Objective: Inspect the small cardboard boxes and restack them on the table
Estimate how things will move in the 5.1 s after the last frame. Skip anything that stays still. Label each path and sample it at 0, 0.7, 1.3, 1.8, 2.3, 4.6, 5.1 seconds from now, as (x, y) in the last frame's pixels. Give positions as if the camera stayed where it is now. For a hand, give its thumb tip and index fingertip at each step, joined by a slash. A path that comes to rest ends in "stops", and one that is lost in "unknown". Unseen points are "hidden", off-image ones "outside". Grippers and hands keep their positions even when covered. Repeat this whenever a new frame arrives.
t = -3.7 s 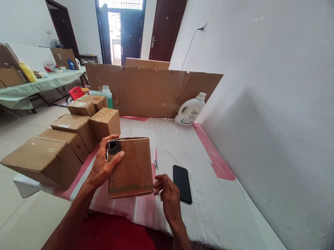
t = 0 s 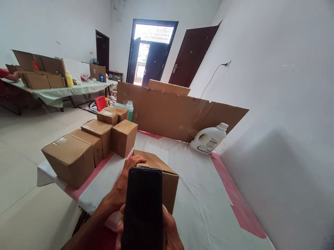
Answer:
cardboard box with green print: hidden (140, 184) (146, 157) (144, 156) (140, 176) (219, 151) (219, 151)
black smartphone: (143, 208) (163, 208) (194, 221) (192, 215) (194, 219) stops
right hand: (159, 198)/(125, 206) (186, 199)/(152, 195) (202, 213)/(198, 221) (191, 208)/(195, 211) (156, 195)/(156, 188) (215, 172)/(211, 160) (155, 157)/(152, 139)

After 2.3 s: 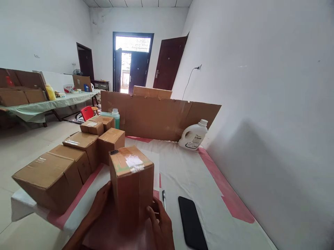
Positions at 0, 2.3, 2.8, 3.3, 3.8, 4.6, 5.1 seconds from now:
cardboard box with green print: (132, 186) (204, 147) stops
small cardboard box with scribbled corner: (111, 144) (111, 144) (111, 144) (117, 148) (129, 163) (132, 172) (145, 166)
right hand: (148, 205)/(149, 196) (202, 170)/(197, 158) (140, 165)/(137, 146) (126, 150)/(124, 148) (142, 178)/(141, 171) (145, 178)/(147, 163) (159, 173)/(163, 164)

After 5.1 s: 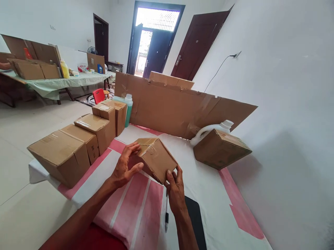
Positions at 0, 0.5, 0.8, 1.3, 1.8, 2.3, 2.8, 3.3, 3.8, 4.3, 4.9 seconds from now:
small cardboard box with scribbled corner: (156, 159) (152, 148) (143, 177) (132, 225) (133, 229) (130, 233) (131, 231) (131, 229) (130, 232) (130, 229) (117, 234)
pen: (167, 210) (167, 210) (167, 210) (167, 210) (171, 202) (201, 227) (201, 229) (174, 201) (173, 210) stops
black smartphone: (195, 222) (195, 222) (195, 222) (195, 222) (195, 222) (195, 222) (195, 222) (195, 222) (188, 214) (201, 225) (151, 234)
left hand: (142, 162)/(140, 145) (140, 144)/(143, 137) (133, 151)/(134, 147) (143, 189)/(141, 182) (152, 190)/(139, 187) (151, 208)/(141, 185) (150, 207)/(140, 185) (151, 204)/(140, 185) (150, 203)/(139, 185) (149, 200)/(138, 185) (135, 200)/(140, 190)
right hand: (170, 169)/(175, 159) (152, 158)/(169, 144) (159, 164)/(164, 155) (168, 202)/(157, 191) (165, 206)/(168, 215) (173, 201)/(170, 199) (177, 206)/(172, 210) (166, 205)/(169, 209) (183, 214)/(197, 221) (208, 232)/(195, 215) (169, 229)/(141, 223)

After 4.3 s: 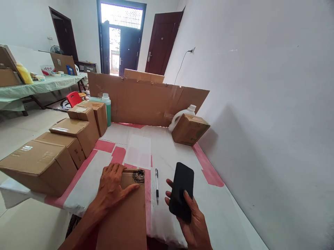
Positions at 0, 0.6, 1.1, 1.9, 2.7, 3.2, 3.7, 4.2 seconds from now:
small cardboard box with scribbled corner: (124, 212) (113, 219) (114, 218) (118, 215) (127, 207) (130, 195) (131, 186) (137, 146)
black smartphone: (182, 192) (143, 209) (144, 207) (151, 210) (176, 197) (174, 197) (175, 191) (175, 191)
left hand: (137, 183)/(126, 173) (125, 185)/(127, 176) (129, 185)/(128, 175) (133, 185)/(128, 173) (138, 178)/(131, 166) (108, 177)/(109, 166) (103, 190)/(109, 177) (132, 157)/(126, 146)
right hand: (182, 190)/(174, 183) (152, 195)/(129, 198) (154, 198)/(134, 195) (162, 204)/(141, 197) (182, 189)/(179, 197) (177, 195)/(179, 194) (157, 196)/(151, 180) (150, 153)/(154, 145)

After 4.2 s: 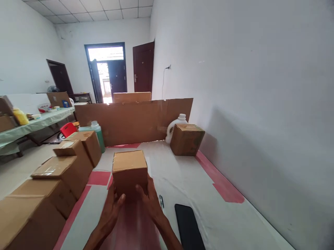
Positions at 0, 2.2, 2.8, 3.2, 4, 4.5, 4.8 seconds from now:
small cardboard box with scribbled corner: (130, 174) hidden (191, 155) stops
taped cardboard box with dark hole: (29, 222) (29, 222) (28, 234) (129, 220) (133, 192) (138, 200) (138, 212)
left hand: (123, 191)/(118, 176) (57, 237)/(36, 222) outside/(17, 241) (105, 249)/(104, 231) outside/(124, 209) (140, 227)/(123, 184) (129, 204)/(124, 179)
right hand: (144, 180)/(149, 168) (132, 229)/(137, 222) (157, 200)/(159, 201) (137, 235)/(139, 217) (160, 204)/(145, 203) (162, 204)/(149, 210) (155, 226)/(148, 230)

